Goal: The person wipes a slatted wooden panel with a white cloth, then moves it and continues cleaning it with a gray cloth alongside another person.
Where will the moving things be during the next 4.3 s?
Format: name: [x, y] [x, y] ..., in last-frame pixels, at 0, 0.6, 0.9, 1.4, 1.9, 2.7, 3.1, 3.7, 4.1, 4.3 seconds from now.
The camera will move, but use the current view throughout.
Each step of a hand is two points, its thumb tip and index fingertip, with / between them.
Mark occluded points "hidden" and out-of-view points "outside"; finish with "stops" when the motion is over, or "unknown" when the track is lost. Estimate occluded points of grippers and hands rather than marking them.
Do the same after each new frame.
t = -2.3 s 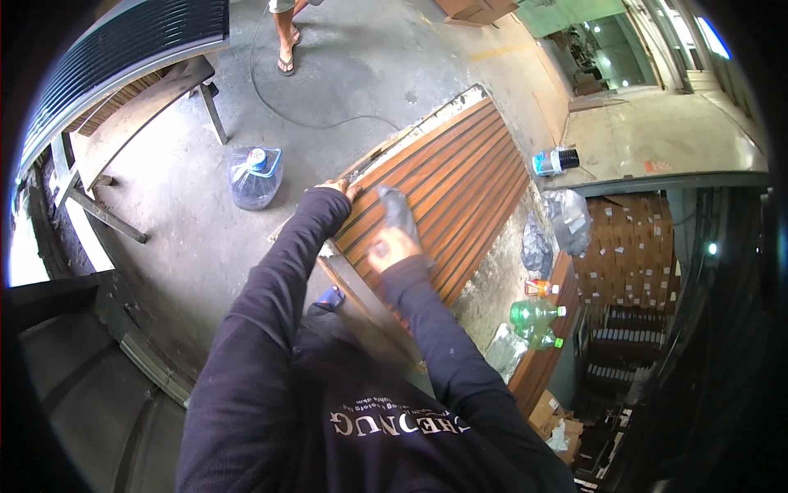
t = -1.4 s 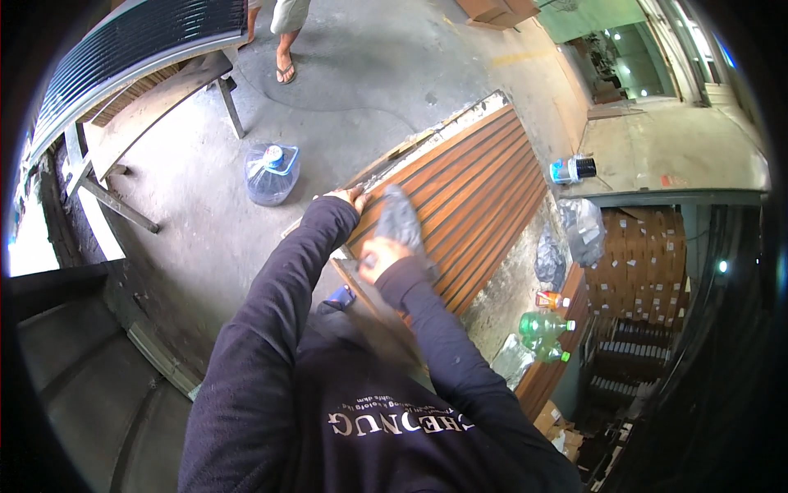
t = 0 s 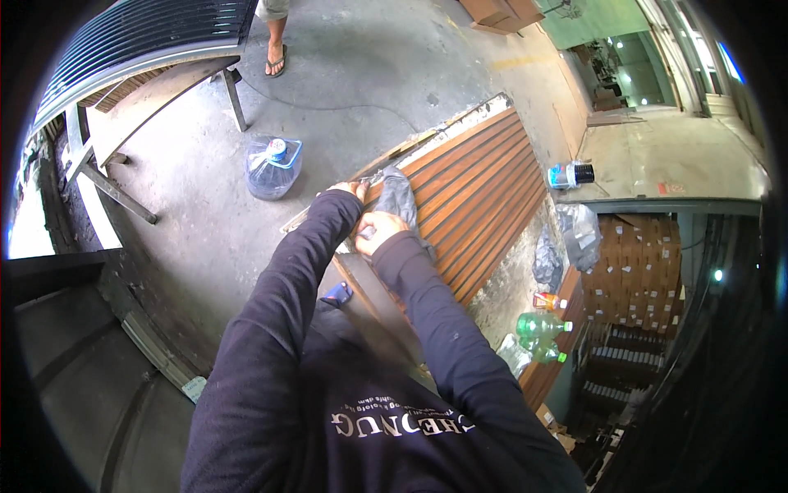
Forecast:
gray cloth: [398, 203] [397, 200] [418, 193] [400, 205] [394, 205] [410, 207] [428, 201] [417, 234] [439, 232] [425, 236]
right hand: [359, 236]/[363, 229] [363, 235]/[368, 228] [377, 222]/[383, 216] [356, 239]/[362, 231] [357, 246]/[361, 236] [376, 245]/[382, 237] [405, 231]/[410, 226] [375, 269]/[381, 264] [400, 259]/[406, 255] [392, 264]/[397, 259]

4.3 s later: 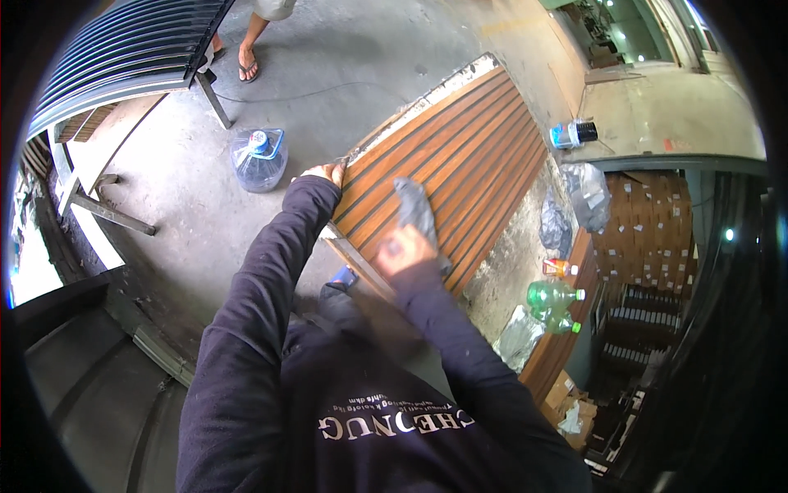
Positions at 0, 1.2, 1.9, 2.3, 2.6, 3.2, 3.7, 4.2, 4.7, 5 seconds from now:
gray cloth: [416, 213] [434, 223] [439, 216] [433, 227] [464, 199] [478, 190] [469, 198] [456, 196] [426, 227] [463, 189]
left hand: [341, 166]/[332, 171] [343, 163]/[334, 170] [343, 164]/[335, 170] [339, 167]/[330, 174] [336, 166]/[327, 174] [318, 177]/[310, 181] [303, 192]/[309, 179] [319, 188]/[317, 183] [327, 185]/[322, 185] [326, 189]/[321, 183]
right hand: [384, 247]/[390, 241] [403, 254]/[409, 251] [413, 243]/[420, 241] [404, 255]/[408, 251] [436, 214]/[442, 213] [449, 211]/[453, 209] [429, 209]/[433, 210] [420, 215]/[424, 216] [389, 253]/[394, 255] [437, 201]/[441, 201]

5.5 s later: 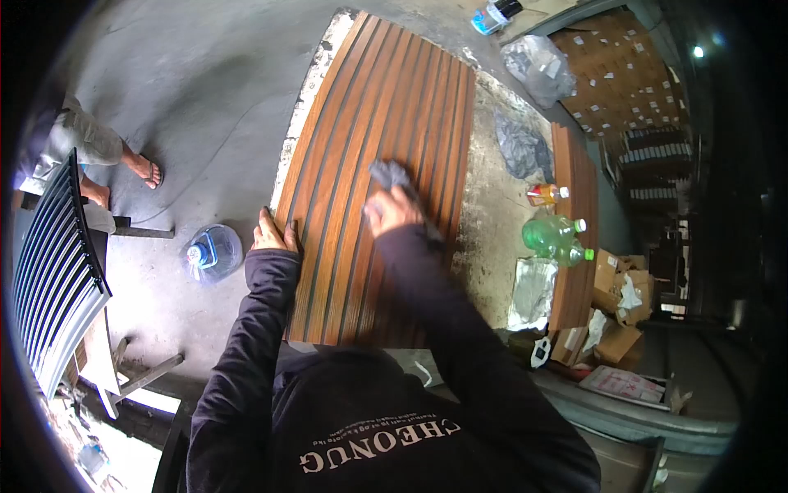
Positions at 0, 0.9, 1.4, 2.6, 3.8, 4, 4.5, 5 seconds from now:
gray cloth: [395, 181] [400, 124] [405, 127] [425, 101] [336, 208] [342, 206] [326, 192] [314, 229]
slatted wooden panel: [379, 166] [362, 172] [364, 172] [376, 157] [360, 176] [367, 185] stops
left hand: [289, 222]/[260, 208] [281, 229]/[253, 217] [282, 233]/[252, 218] [283, 236]/[254, 222] [281, 240]/[268, 227] [278, 285]/[269, 270] [288, 275]/[284, 257] [293, 272]/[293, 256]
right hand: [368, 208]/[375, 207] [375, 162]/[379, 157] [382, 161]/[384, 158] [402, 126]/[406, 125] [322, 261]/[321, 252] [325, 252]/[326, 241] [316, 227]/[319, 218] [298, 275]/[302, 267]

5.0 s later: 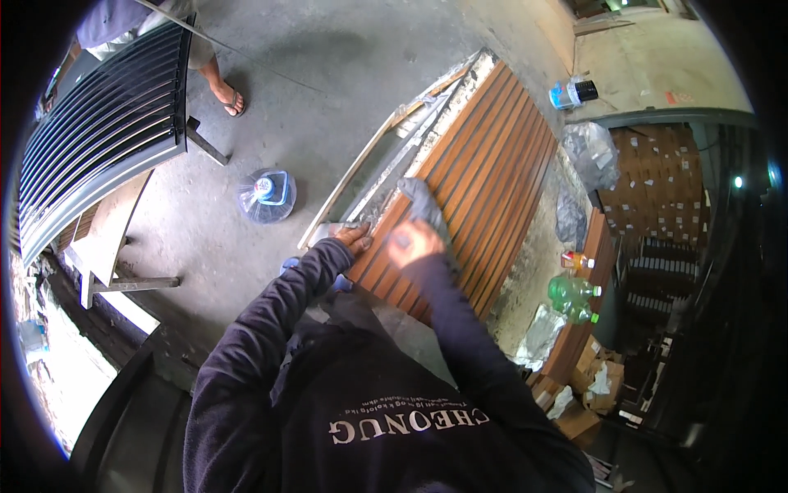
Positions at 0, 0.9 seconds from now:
gray cloth: [425, 208] [489, 175]
left hand: [367, 241]/[367, 228] [383, 220]/[372, 203]
right hand: [392, 241]/[399, 235] [467, 191]/[473, 189]

